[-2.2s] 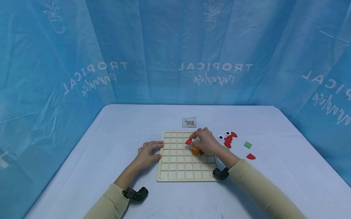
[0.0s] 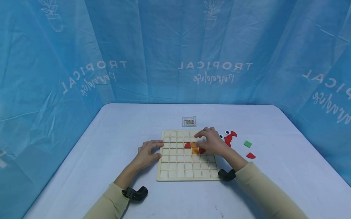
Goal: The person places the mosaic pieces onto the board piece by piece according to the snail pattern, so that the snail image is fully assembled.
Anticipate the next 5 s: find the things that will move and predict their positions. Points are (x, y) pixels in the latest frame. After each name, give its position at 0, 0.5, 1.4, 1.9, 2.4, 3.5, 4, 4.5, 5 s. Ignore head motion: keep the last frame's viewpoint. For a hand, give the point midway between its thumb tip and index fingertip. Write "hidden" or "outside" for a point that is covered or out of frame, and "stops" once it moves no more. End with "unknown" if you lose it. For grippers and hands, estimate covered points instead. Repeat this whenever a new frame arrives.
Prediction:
red quarter-circle tile: (251, 156) (250, 156) (250, 156) (251, 157) (247, 153) (200, 147) (189, 149) stops
right hand: (191, 141) (217, 142) (242, 155) (247, 158) (243, 155) (196, 148) (186, 150) stops

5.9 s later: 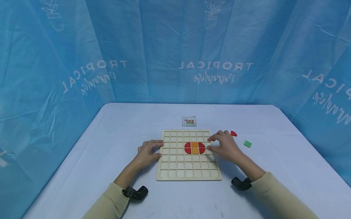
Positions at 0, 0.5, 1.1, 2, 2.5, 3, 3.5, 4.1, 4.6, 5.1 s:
green square tile: (239, 160) (239, 160) (239, 160) (238, 158) (224, 154) (207, 154) (198, 156) stops
right hand: (203, 145) (225, 147) (232, 158) (233, 158) (220, 155) (203, 155) (194, 156) (192, 157) (191, 158) (202, 149)

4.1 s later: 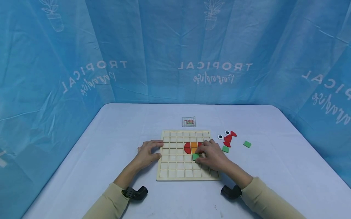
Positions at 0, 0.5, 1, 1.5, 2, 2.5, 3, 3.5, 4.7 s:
red quarter-circle tile: (233, 134) (233, 134) (233, 134) (233, 134) (233, 134) (233, 133) (233, 133) (233, 133) (209, 154)
right hand: (192, 157) (191, 158) (202, 149) (224, 137) (230, 134) (229, 134) (228, 134) (228, 135) (202, 154)

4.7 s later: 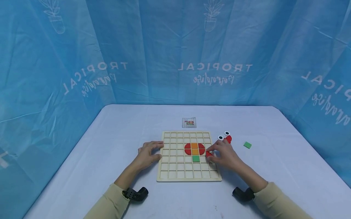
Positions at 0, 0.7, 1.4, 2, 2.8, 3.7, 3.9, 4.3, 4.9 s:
green square tile: (247, 145) (247, 145) (247, 145) (247, 145) (247, 145) (247, 145) (244, 142) (234, 143) (211, 151)
right hand: (202, 155) (197, 158) (199, 156) (222, 144) (242, 143) (243, 145) (240, 143) (230, 143) (208, 152)

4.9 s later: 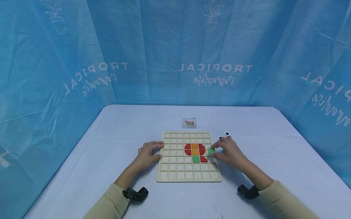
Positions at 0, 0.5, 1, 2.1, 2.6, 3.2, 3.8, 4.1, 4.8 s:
green square tile: (211, 151) (196, 155) (189, 158) stops
red quarter-circle tile: (227, 145) (227, 145) (227, 145) (227, 145) (227, 145) (227, 145) (232, 148) stops
right hand: (208, 152) (191, 155) (185, 158) (184, 158) (202, 148) (222, 147) (229, 150) stops

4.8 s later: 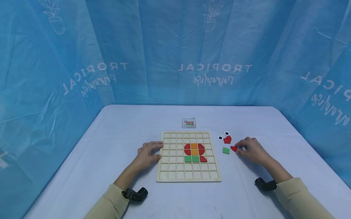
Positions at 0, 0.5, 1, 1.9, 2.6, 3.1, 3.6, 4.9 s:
red quarter-circle tile: (234, 148) (226, 146) (203, 152) (181, 157) stops
right hand: (231, 149) (224, 148) (202, 153) (179, 158) (179, 157) (199, 149) (217, 149) (219, 148)

